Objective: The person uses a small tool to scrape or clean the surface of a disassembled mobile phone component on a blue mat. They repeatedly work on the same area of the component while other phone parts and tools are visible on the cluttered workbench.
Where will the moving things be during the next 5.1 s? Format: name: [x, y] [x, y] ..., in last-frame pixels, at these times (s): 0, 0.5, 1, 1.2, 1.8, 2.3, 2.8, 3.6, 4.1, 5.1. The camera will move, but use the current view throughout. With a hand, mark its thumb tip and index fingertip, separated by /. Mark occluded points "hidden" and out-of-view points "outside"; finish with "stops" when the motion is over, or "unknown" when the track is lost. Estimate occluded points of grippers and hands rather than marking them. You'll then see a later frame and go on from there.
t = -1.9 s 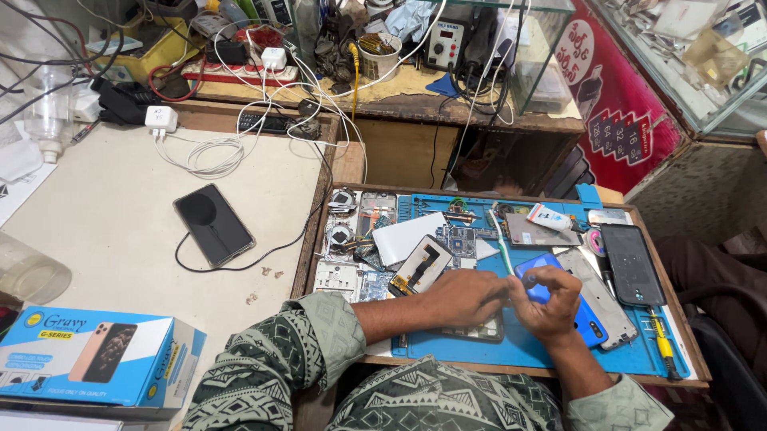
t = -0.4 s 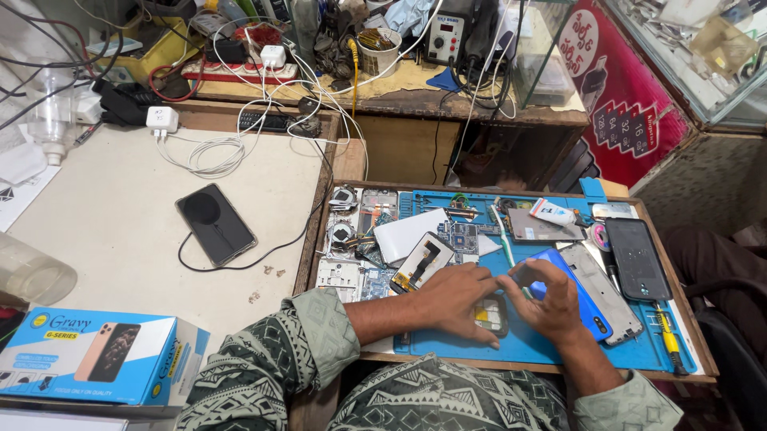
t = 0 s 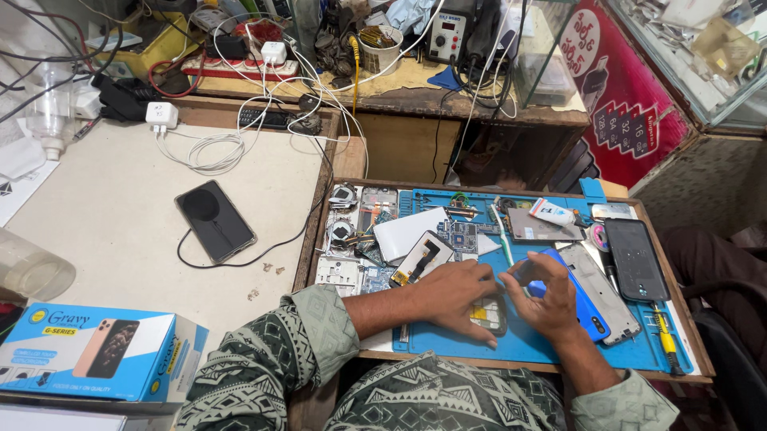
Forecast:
right hand: [504, 277]/[533, 254] [495, 279]/[519, 246] [498, 280]/[523, 242] [498, 285]/[523, 245] [497, 284]/[522, 242] [498, 284]/[524, 244] [500, 286]/[526, 243] [501, 284]/[520, 244] stops

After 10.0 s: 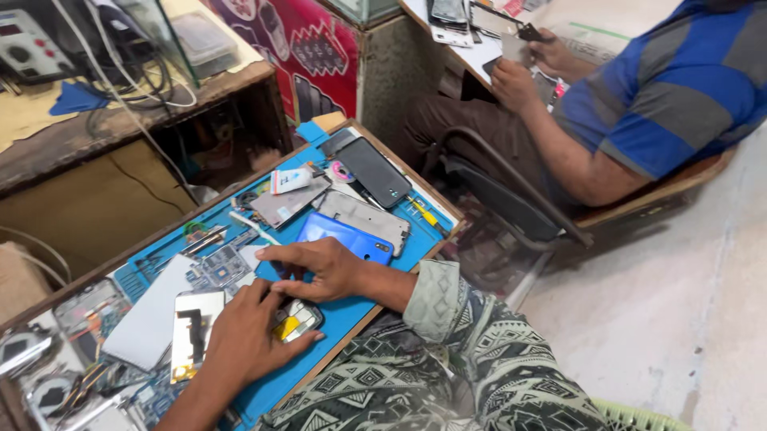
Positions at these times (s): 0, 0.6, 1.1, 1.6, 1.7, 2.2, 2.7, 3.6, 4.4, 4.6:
small dark scraping tool with blue end: [285, 268] [298, 267] [293, 265] [296, 265] [295, 266] [299, 261] [295, 259] [295, 259] [297, 267] [293, 268]
left hand: [317, 337]/[286, 290] [321, 339]/[294, 291] [313, 350]/[280, 303] [315, 354]/[282, 302] [315, 356]/[283, 304] [320, 346]/[289, 293] stops
right hand: [278, 291]/[259, 254] [285, 284]/[272, 250] [286, 281]/[274, 243] [291, 282]/[278, 240] [291, 284]/[278, 242] [294, 281]/[279, 239] [288, 279]/[276, 235] [284, 278]/[274, 235] [290, 287]/[277, 238] [287, 285]/[273, 240]

